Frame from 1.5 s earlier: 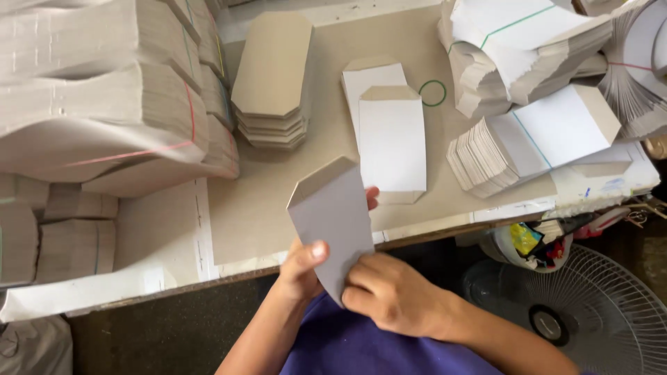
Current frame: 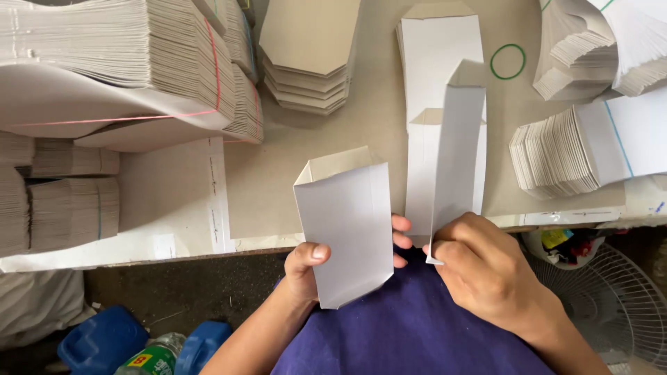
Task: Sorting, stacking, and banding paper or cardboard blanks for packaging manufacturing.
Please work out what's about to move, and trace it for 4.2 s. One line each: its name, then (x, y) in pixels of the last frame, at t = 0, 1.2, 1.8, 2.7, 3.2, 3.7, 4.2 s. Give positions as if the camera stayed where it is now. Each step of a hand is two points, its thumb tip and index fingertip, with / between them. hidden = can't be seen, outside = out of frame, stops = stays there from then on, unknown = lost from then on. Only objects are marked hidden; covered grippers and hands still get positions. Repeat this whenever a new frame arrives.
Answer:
small stack of folded cardboard blanks: (344, 229) (333, 219) (374, 228) (347, 206) (389, 251) (398, 219) (411, 231)
white blank with brown flaps: (425, 177) (452, 159) (406, 212) hidden hidden hidden hidden
left hand: (323, 248)/(388, 207) (332, 237)/(366, 191) (377, 251)/(410, 209) (342, 226)/(377, 166) (376, 268)/(433, 228) (406, 291)/(415, 179) (400, 282)/(421, 180)
right hand: (429, 255)/(437, 258) (435, 244)/(428, 223) (407, 255)/(413, 236) (410, 289)/(423, 285) (434, 191)/(446, 173) (435, 253)/(420, 231) (446, 263)/(442, 268)

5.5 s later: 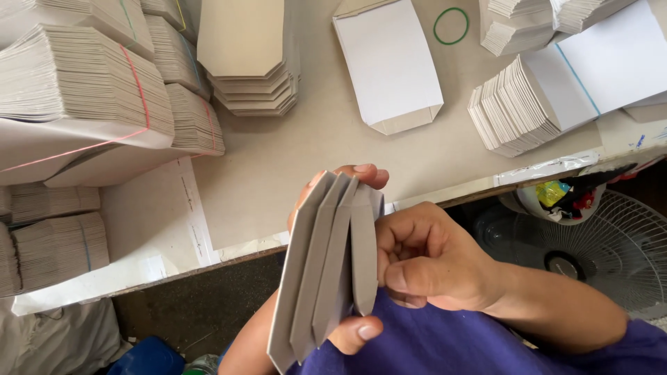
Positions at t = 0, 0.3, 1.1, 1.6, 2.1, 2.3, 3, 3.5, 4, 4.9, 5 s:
small stack of folded cardboard blanks: (323, 266) (324, 263) (281, 275) (297, 218) (320, 216) (338, 236) (340, 214) (367, 231) (353, 241) (352, 238) (351, 246)
left hand: (373, 324)/(334, 186) (368, 327)/(328, 180) (385, 315)/(268, 220) (258, 224)/(298, 153) (278, 223)/(342, 176) (315, 248)/(367, 190) (312, 222)/(369, 191) (348, 242)/(393, 195) (355, 262)/(381, 204) (384, 292)/(338, 177) (391, 293)/(328, 179)
right hand: (394, 280)/(385, 282) (389, 277)/(386, 281) (410, 255)/(415, 262) (384, 303)/(370, 273) (394, 305)/(398, 296) (391, 281)/(382, 264) (393, 289)/(387, 283) (359, 162)/(319, 145) (350, 172)/(344, 154) (387, 261)/(382, 269) (389, 270)/(383, 279)

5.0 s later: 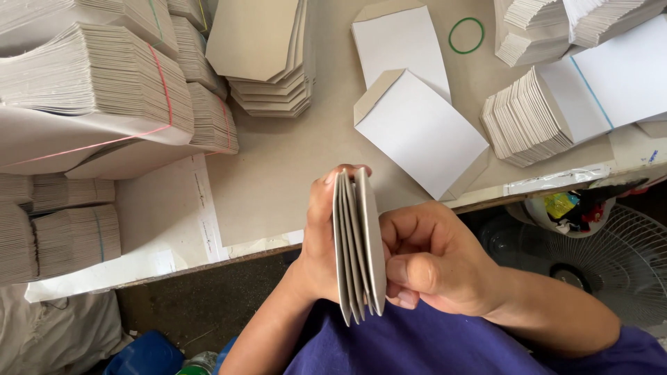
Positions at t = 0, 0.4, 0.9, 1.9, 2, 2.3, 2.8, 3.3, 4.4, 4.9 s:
small stack of folded cardboard blanks: (359, 245) (356, 271) (343, 265) (313, 217) (316, 215) (326, 208) (334, 218) (357, 220) (350, 189) (338, 192)
white blank with brown flaps: (421, 134) (421, 134) (421, 134) (453, 152) (459, 154) (334, 202) hidden hidden hidden hidden
white blank with brown flaps: hidden hidden hidden hidden hidden hidden hidden (391, 72) (391, 72) (428, 85)
left hand: (396, 293)/(338, 180) (385, 256)/(316, 208) (361, 223)/(311, 281) (303, 252)/(346, 159) (308, 252)/(352, 160) (320, 222)/(344, 160) (330, 242)/(369, 187) (341, 224)/(387, 185) (323, 200)/(389, 177) (308, 199)/(372, 156)
right hand: (395, 268)/(389, 277) (404, 303)/(395, 305) (411, 274)/(408, 284) (466, 221)/(451, 208) (459, 224)/(449, 212) (394, 273)/(406, 268) (406, 150)/(394, 121) (398, 249)/(385, 230) (372, 106)/(365, 72) (428, 170)/(413, 152)

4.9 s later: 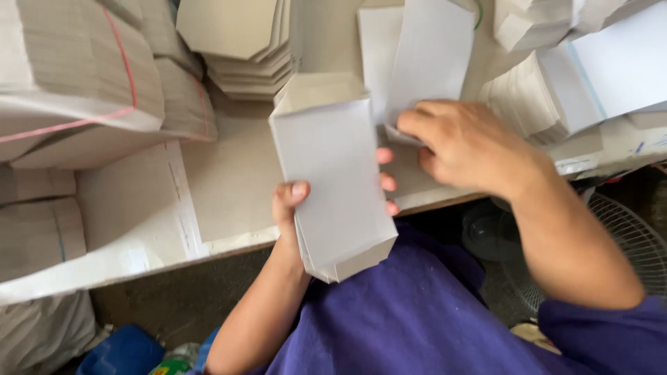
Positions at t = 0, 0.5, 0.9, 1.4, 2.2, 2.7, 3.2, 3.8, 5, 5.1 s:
small stack of folded cardboard blanks: (333, 179) (326, 189) (339, 205) (325, 191) (353, 210) (344, 229) (320, 190) (329, 216) (313, 218) (315, 207)
white blank with brown flaps: (429, 63) (339, 184) hidden hidden hidden hidden hidden hidden hidden hidden
white blank with brown flaps: hidden hidden hidden hidden (416, 64) (416, 64) (389, 77) (337, 217) hidden hidden
white blank with brown flaps: hidden hidden hidden hidden hidden hidden hidden hidden (420, 113) (389, 115)
left hand: (301, 187)/(369, 140) (314, 194)/(358, 144) (325, 213)/(380, 171) (304, 187)/(358, 154) (355, 228)/(378, 185) (346, 223)/(384, 208) (308, 202)/(351, 157) (310, 226)/(368, 185) (305, 226)/(345, 181) (306, 222)/(348, 176)
right hand: (425, 155)/(411, 136) (382, 276)/(373, 266) (398, 132)/(401, 104) (400, 237)/(391, 223) (378, 168)/(341, 133) (377, 147)/(367, 121) (407, 181)/(404, 168) (401, 153)/(398, 118) (387, 189)/(383, 170) (394, 210)/(389, 195)

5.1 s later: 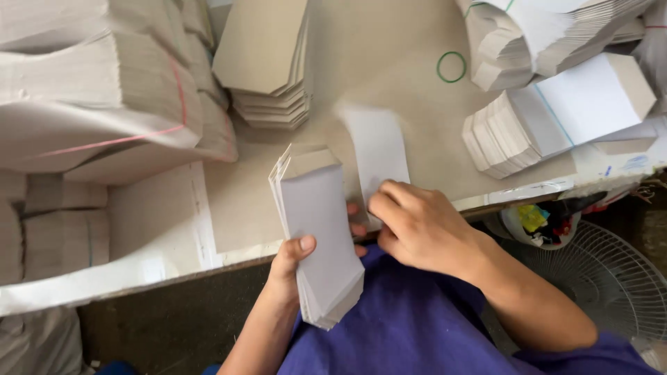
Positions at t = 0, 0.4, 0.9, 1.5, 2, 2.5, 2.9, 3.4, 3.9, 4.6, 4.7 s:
small stack of folded cardboard blanks: (317, 235) (353, 253) (350, 203) (357, 169) (362, 224) (402, 240) (461, 184) outside outside (347, 60) (347, 60)
thick stack of brown-backed cardboard blanks: (264, 60) (264, 60) (264, 60) (264, 60) (264, 60) (264, 60) (276, 51) (279, 78) (285, 92) (325, 200) (337, 208)
white blank with brown flaps: (379, 156) (362, 253) hidden hidden hidden hidden hidden hidden hidden hidden hidden
left hand: (310, 247)/(345, 209) (335, 262)/(372, 223) (364, 246)/(372, 170) (338, 226)/(280, 161) (312, 206)/(311, 189) (344, 205)/(364, 222) (272, 27)/outside (286, 83)/(257, 74) (277, 104)/(249, 81) (339, 208)/(341, 181) (356, 218)/(355, 186)
right hand: (387, 238)/(382, 224) (380, 202)/(380, 191) (407, 209)/(392, 167) (403, 195)/(412, 123) (426, 188)/(405, 172) (452, 165)/(411, 160) (543, 172)/(555, 131) outside outside (444, 163)/(403, 110) (441, 199)/(402, 147)

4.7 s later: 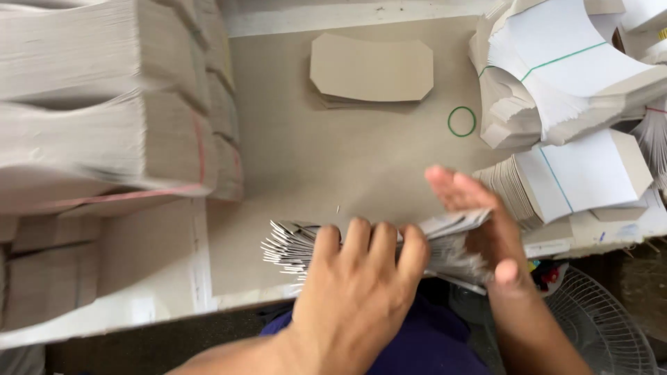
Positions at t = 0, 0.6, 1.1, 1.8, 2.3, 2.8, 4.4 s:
thick stack of brown-backed cardboard blanks: (375, 250) (425, 219) (417, 203) (428, 193) (426, 178) (404, 192) (424, 237)
left hand: (396, 264)/(401, 228) (309, 221)/(342, 155) (305, 209)/(323, 141) (363, 235)/(346, 130) (360, 211)/(347, 135) (321, 165)/(317, 159) (343, 160)/(329, 120)
right hand: (509, 267)/(459, 175) (585, 266)/(523, 169) (516, 237)/(491, 156) (523, 182)/(504, 127) (524, 178)/(514, 119) (494, 194)/(523, 122) (532, 213)/(524, 201)

